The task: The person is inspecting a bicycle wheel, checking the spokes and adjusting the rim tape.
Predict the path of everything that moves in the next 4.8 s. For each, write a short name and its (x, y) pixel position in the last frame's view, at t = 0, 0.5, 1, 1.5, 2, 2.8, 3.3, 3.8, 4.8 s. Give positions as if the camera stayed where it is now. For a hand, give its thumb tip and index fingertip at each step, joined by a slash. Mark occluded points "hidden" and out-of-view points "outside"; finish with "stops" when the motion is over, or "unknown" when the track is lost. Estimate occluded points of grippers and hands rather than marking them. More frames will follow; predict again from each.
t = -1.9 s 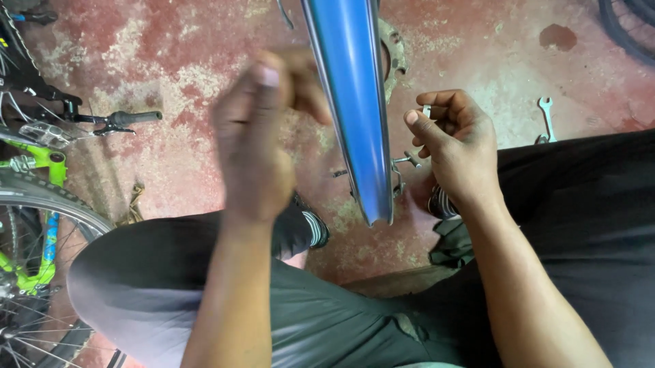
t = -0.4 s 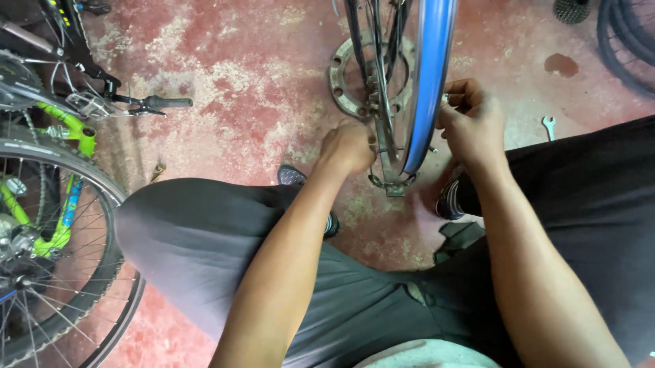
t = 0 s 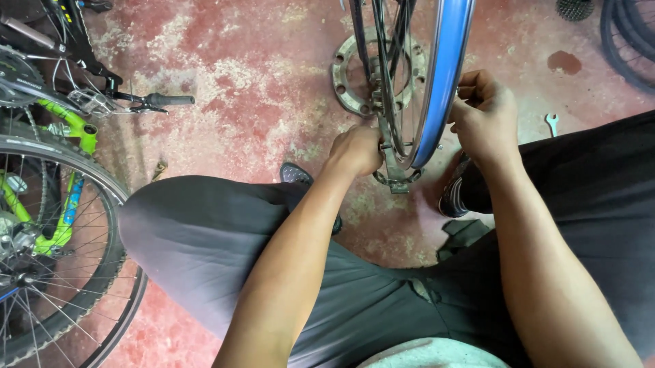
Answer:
bicycle wheel with blue rim tape: (430, 80) (430, 80) (430, 80) (430, 80) (430, 80) (430, 80) (430, 80) (421, 52) (411, 57)
small silver spoke wrench: (456, 94) hidden hidden hidden (446, 94) (443, 94) (443, 96) hidden hidden
left hand: (382, 155)/(381, 146) (378, 155)/(382, 149) (381, 152)/(380, 153) (383, 155)/(379, 152) (382, 153)/(379, 146) (378, 151)/(381, 151) (377, 151)/(373, 143) (400, 113)/(391, 116) (377, 71)/(392, 101)
right hand: (445, 91)/(449, 88) (447, 98)/(447, 93) (440, 101)/(443, 95) (439, 98)/(442, 92) (436, 96)/(440, 90) (426, 96)/(437, 88) (426, 101)/(435, 91) (446, 140)/(441, 148) (444, 138)/(437, 137)

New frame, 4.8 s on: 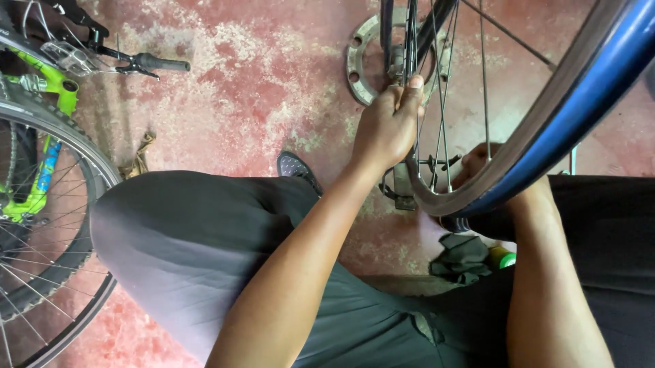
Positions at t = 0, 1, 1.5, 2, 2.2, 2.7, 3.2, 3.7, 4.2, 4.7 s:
bicycle wheel with blue rim tape: (517, 107) (517, 99) (529, 98) (538, 82) (543, 78) (537, 81) (531, 90) (515, 88) (464, 102) (354, 144)
small silver spoke wrench: hidden hidden hidden hidden hidden hidden hidden hidden (508, 135) (494, 117)
left hand: (420, 79)/(426, 112) (419, 79)/(425, 105) (427, 79)/(430, 103) (427, 80)/(427, 107) (426, 81)/(426, 106) (429, 82)/(429, 110) (426, 82)/(428, 112) (419, 79)/(422, 108) (404, 78)/(403, 124) (377, 74)/(414, 103)
right hand: (473, 157)/(463, 153) (465, 170)/(448, 164) (448, 166)/(435, 169) (467, 165)/(453, 167) (466, 165)/(452, 167) (468, 162)/(454, 163) (462, 166)/(449, 168) (486, 171)/(472, 174) (487, 145)/(484, 140) (481, 126)/(482, 103)

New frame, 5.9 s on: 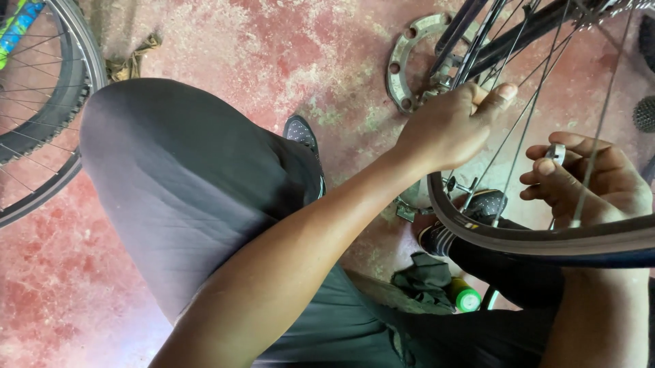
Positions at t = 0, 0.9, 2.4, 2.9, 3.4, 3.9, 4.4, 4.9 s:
bicycle wheel with blue rim tape: (542, 133) (541, 135) (531, 136) (536, 135) (533, 135) (533, 134) (524, 136) (523, 138)
left hand: (508, 93)/(478, 130) (502, 61)/(492, 91) (505, 61)/(494, 94) (501, 69)/(483, 93) (503, 71)/(486, 100) (499, 83)/(473, 108) (538, 73)/(571, 77) (558, 86)/(579, 74)
right hand: (548, 167)/(564, 143) (550, 166)/(563, 142) (548, 164)/(557, 144) (549, 163)/(559, 145) (546, 165)/(555, 146) (544, 168)/(554, 149) stops

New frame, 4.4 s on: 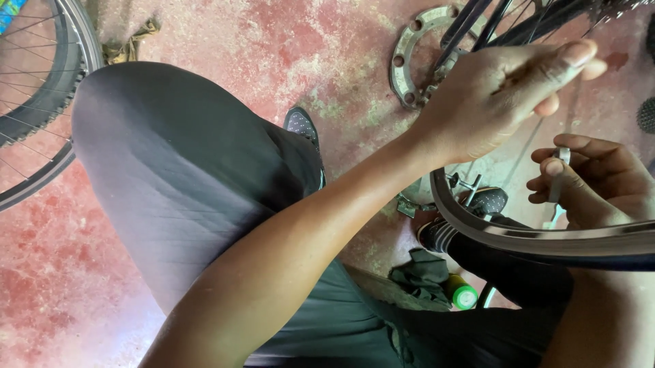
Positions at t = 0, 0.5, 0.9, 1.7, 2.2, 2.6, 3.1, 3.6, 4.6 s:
bicycle wheel with blue rim tape: (545, 133) (542, 134) (541, 134) (555, 132) (567, 131) (563, 140) (568, 136) (566, 142) (559, 139)
small silver spoke wrench: (563, 155) (559, 157) (559, 157) (560, 160) (535, 172) (527, 177) (527, 179) (516, 172) (470, 186)
left hand: (569, 65)/(595, 72) (586, 80)/(605, 68) (567, 86)/(575, 89) (499, 89)/(480, 103) (492, 117)/(493, 126) (464, 121)/(473, 124) (460, 121)/(469, 123) (508, 133)/(483, 114) (541, 135)/(485, 160)
right hand: (552, 164)/(564, 146) (549, 165)/(564, 148) (549, 165)/(560, 146) (549, 172)/(566, 155) (526, 180)/(541, 161) (520, 189)/(533, 169) (518, 188)/(533, 169) (509, 181)/(520, 164) (490, 187)/(478, 170)

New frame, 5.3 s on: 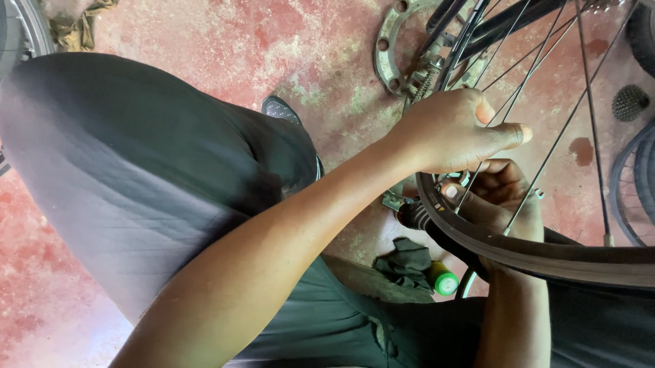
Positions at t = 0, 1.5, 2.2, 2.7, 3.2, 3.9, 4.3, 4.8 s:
bicycle wheel with blue rim tape: (538, 141) (562, 126) (565, 131) (563, 122) (556, 130) (560, 127) (565, 134) (559, 125)
left hand: (519, 135)/(454, 149) (521, 135)/(466, 143) (516, 144)/(492, 122) (507, 135)/(487, 117) (513, 142)/(493, 121) (514, 151)/(490, 129) (511, 150)/(494, 128) (518, 153)/(494, 130)
right hand: (454, 188)/(470, 167) (434, 172)/(469, 199) (439, 171)/(466, 178) (440, 178)/(463, 178) (432, 178)/(451, 185) (444, 179)/(467, 197) (436, 176)/(449, 194) (442, 173)/(453, 195)

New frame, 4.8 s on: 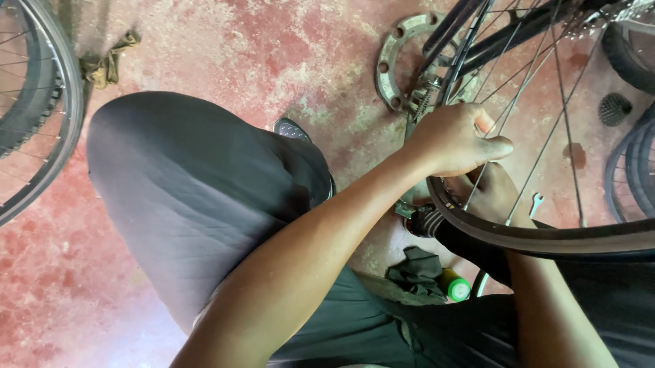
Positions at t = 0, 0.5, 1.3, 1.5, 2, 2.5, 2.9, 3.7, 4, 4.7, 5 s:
bicycle wheel with blue rim tape: (540, 129) (546, 133) (547, 139) (544, 142) (546, 144) (547, 147) (565, 120) (627, 92) (622, 106) (566, 140) (586, 134)
small silver spoke wrench: hidden hidden hidden (451, 188) hidden hidden hidden hidden hidden (490, 161) (496, 156)
left hand: (508, 154)/(486, 136) (506, 153)/(486, 136) (500, 154)/(483, 135) (502, 152)/(481, 136) (494, 150)/(480, 126) (492, 145)/(470, 126) (504, 146)/(470, 134) (522, 143)/(483, 138) (498, 146)/(474, 133) (534, 136)/(491, 129) (583, 75)/(554, 125)
right hand: (444, 177)/(455, 196) (444, 183)/(448, 191) (454, 189)/(451, 186) (460, 197)/(442, 178) (463, 177)/(460, 165) (451, 169)/(452, 166) (469, 164)/(462, 154) (485, 172)/(475, 165) (477, 174)/(469, 173) (495, 168)/(487, 159) (491, 166)/(489, 173)

